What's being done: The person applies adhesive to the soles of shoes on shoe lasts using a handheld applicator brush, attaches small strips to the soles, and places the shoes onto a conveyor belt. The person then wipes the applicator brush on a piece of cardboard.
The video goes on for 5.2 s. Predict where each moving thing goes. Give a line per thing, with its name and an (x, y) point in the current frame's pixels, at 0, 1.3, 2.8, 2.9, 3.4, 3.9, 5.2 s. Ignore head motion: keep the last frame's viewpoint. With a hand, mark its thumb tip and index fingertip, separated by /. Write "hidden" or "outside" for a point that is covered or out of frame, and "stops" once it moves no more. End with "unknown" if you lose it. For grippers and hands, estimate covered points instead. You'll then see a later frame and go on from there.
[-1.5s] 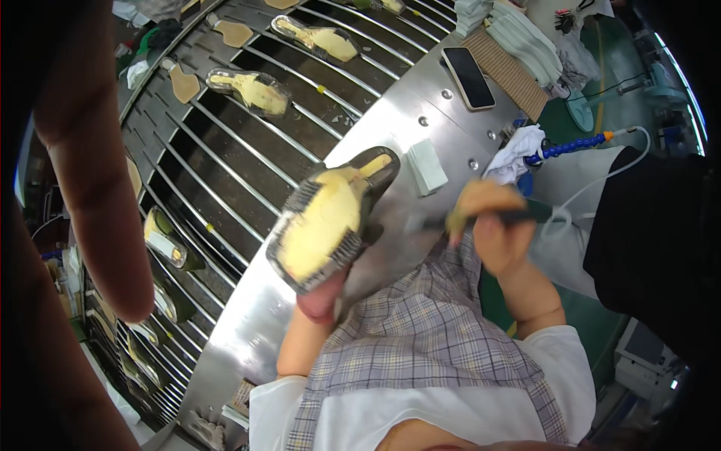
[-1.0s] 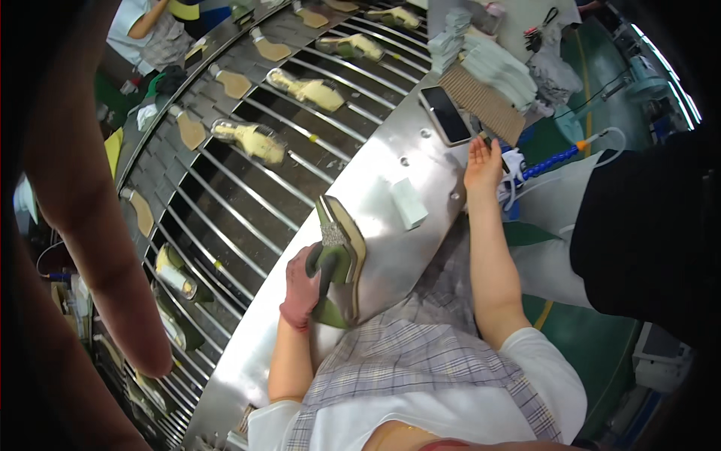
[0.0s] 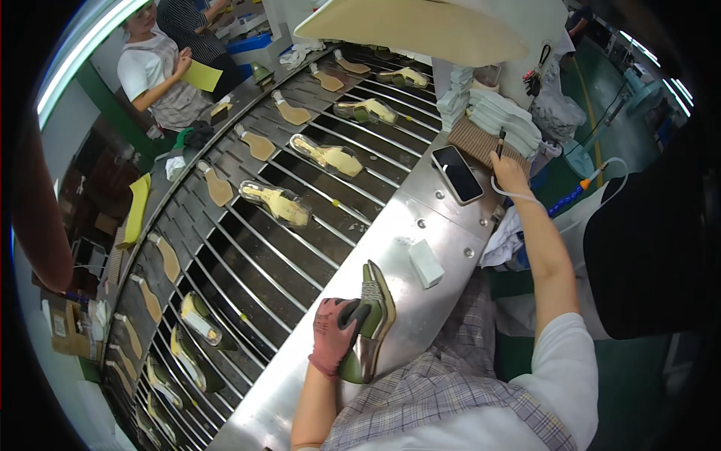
sandal on green shoe last: (371, 321) (369, 323) (378, 314) (380, 315) (375, 316) (369, 315) (346, 304)
black glue applicator brush with hose: (500, 149) (483, 199) (435, 324) (437, 305) (427, 309) (424, 311) (396, 363)
left hand: (357, 320)/(354, 304) (367, 327)/(360, 303) (364, 344)/(367, 309) (365, 345)/(367, 308) (355, 347)/(364, 307) (352, 336)/(360, 302) (318, 302)/(332, 283)
right hand: (499, 166)/(496, 157) (471, 194)/(468, 184) (408, 335)/(419, 308) (409, 322)/(422, 295) (409, 324)/(413, 300) (402, 327)/(407, 300) (383, 366)/(383, 347)

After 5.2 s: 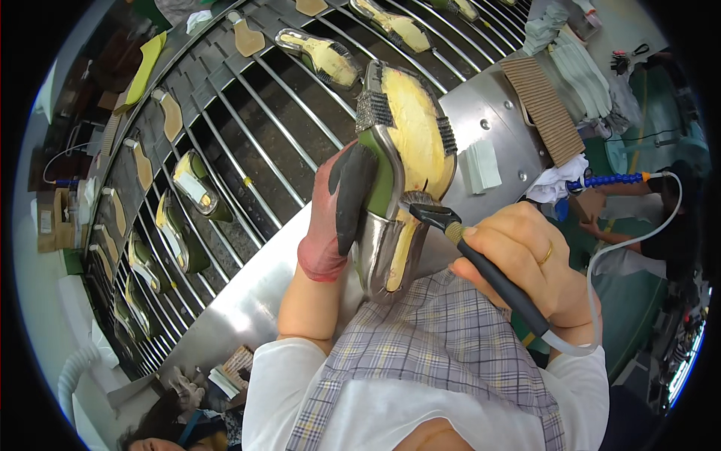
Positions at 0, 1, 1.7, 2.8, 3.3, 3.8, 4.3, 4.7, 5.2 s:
sandal on green shoe last: (403, 171) (393, 176) (397, 175) (426, 194) (426, 184) (414, 186) (417, 205) stops
black glue applicator brush with hose: (479, 262) (486, 249) (488, 277) (483, 218) (536, 135) (546, 177) (582, 109) (573, 111) (572, 87)
left hand: (371, 159)/(389, 143) (365, 155)/(382, 134) (360, 146)/(384, 127) (439, 170)/(449, 145) (416, 163)/(429, 142) (373, 179)/(403, 162) (359, 195)/(396, 167) (349, 193)/(384, 159) (353, 177)/(392, 149)
right hand: (453, 262)/(473, 234) (452, 261)/(472, 223) (450, 295)/(469, 257) (469, 262)/(461, 246) (533, 132)/(522, 129) (524, 196)/(521, 167) (552, 109)/(538, 93) (559, 137)/(548, 120) (584, 74)/(547, 80)

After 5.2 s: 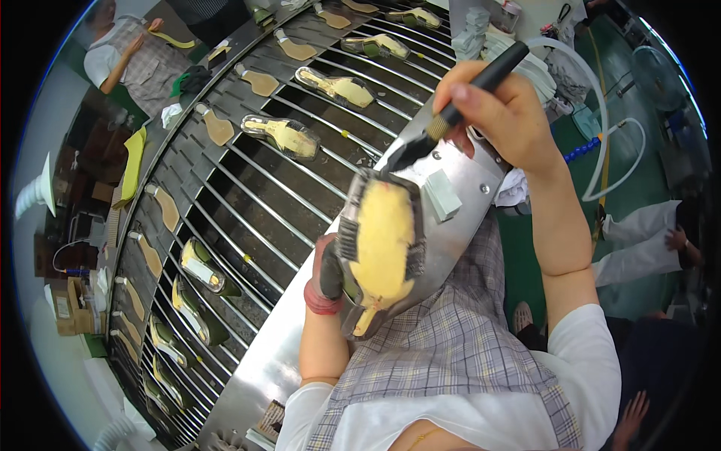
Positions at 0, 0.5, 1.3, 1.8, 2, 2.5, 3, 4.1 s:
sandal on green shoe last: (381, 248) (309, 228) (352, 220) (352, 219) (354, 219) (281, 200) (226, 210) (240, 204)
black glue applicator brush with hose: (458, 107) (469, 164) (439, 227) (425, 266) (426, 239) (470, 179) (481, 170) (444, 169)
small white strip: hidden (442, 196) (380, 243) (360, 241) (376, 243) (288, 191) (215, 185) (225, 190)
left hand: (322, 239)/(354, 206) (306, 215)/(323, 200) (332, 220)/(343, 200) (320, 218)/(341, 197) (331, 223)/(344, 198) (248, 228)/(264, 192) (235, 192)/(223, 191) (399, 185)/(401, 162)
right hand: (461, 92)/(439, 110) (459, 161)/(456, 169) (428, 241)/(427, 227) (398, 279)/(405, 254) (393, 263)/(403, 237) (446, 183)/(454, 168) (464, 170)/(469, 163) (441, 155)/(419, 145)

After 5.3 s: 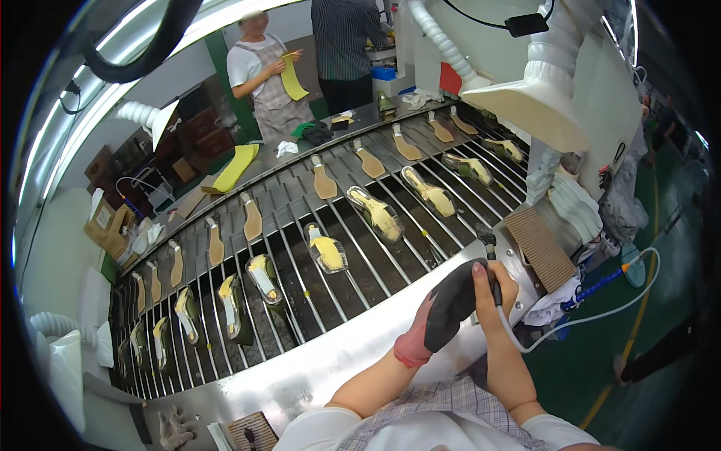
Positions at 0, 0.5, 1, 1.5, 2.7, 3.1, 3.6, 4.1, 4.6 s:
black glue applicator brush with hose: (492, 268) (493, 270) (423, 266) (423, 260) (507, 284) (492, 236) (484, 254) (474, 275) (434, 215)
sandal on green shoe last: (429, 192) (429, 192) (429, 192) (429, 192) (431, 184) (420, 188) (422, 227) (399, 249) (399, 278)
left hand: (454, 278)/(477, 269) (392, 297)/(453, 258) (410, 221)/(411, 191) (382, 205)/(390, 185) (429, 194)/(439, 176) (375, 163)/(391, 150) (357, 187)/(385, 173) (389, 256)/(392, 233) (396, 290)/(410, 242)
right hand: (471, 269)/(475, 270) (475, 267)/(476, 276) (400, 289)/(409, 266) (410, 282)/(408, 271) (496, 299)/(494, 289) (480, 238)/(477, 229) (469, 247)/(440, 248) (424, 316)/(453, 273) (426, 227)/(416, 214)

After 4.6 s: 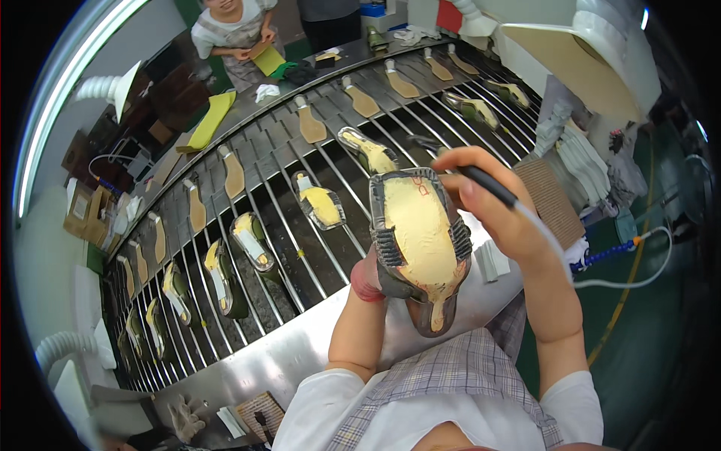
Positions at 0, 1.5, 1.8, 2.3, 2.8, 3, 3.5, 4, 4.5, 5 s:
black glue applicator brush with hose: (467, 171) (491, 216) (530, 243) (522, 268) (504, 273) (495, 276) (503, 257) (499, 267) stops
sandal on green shoe last: (420, 246) (403, 213) (382, 190) (403, 278) (429, 298) (427, 300) (429, 301) (431, 301) stops
left hand: (416, 260)/(426, 198) (379, 209)/(390, 186) (328, 202)/(351, 173) (423, 287)/(408, 261) (457, 302)/(431, 267) (453, 303)/(440, 277) (449, 308)/(420, 274) (435, 293)/(421, 271) (438, 306)/(413, 272) (428, 295)/(425, 275)
right hand: (460, 186)/(442, 168) (460, 223)/(465, 206) (524, 249)/(515, 233) (513, 271)/(512, 264) (480, 274)/(489, 269) (470, 273)/(484, 268) (486, 259)/(489, 256) (481, 267)/(484, 261) (479, 272)/(483, 264) (481, 271)/(480, 271)

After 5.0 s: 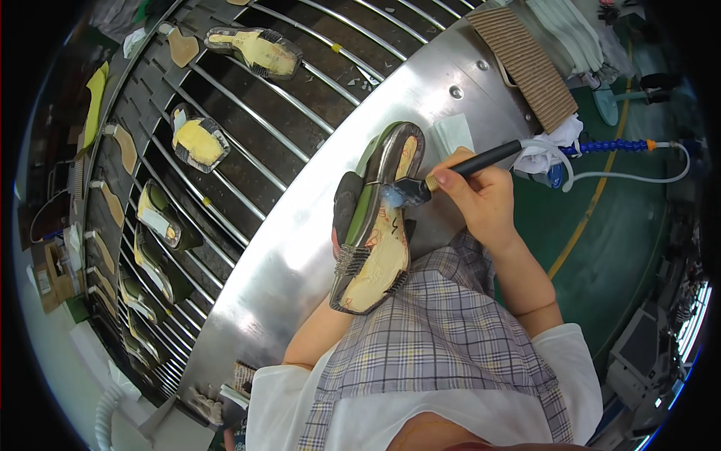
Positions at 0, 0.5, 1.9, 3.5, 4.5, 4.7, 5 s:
black glue applicator brush with hose: (456, 171) (460, 188) (470, 287) (475, 223) (439, 306) (448, 261) (431, 298)
sandal on green shoe last: (377, 220) (376, 220) (391, 208) (363, 157) (352, 160) (347, 156) (333, 154)
left hand: (359, 221)/(354, 187) (341, 203)/(372, 187) (359, 190)/(374, 160) (363, 155)/(407, 134) (278, 136)/(322, 98) (277, 135)/(318, 94) (269, 139)/(310, 96)
right hand: (430, 183)/(431, 180) (427, 200)/(432, 188) (426, 279)/(452, 257) (436, 239)/(459, 218) (395, 305)/(397, 285) (393, 250)/(415, 227) (375, 284)/(402, 265)

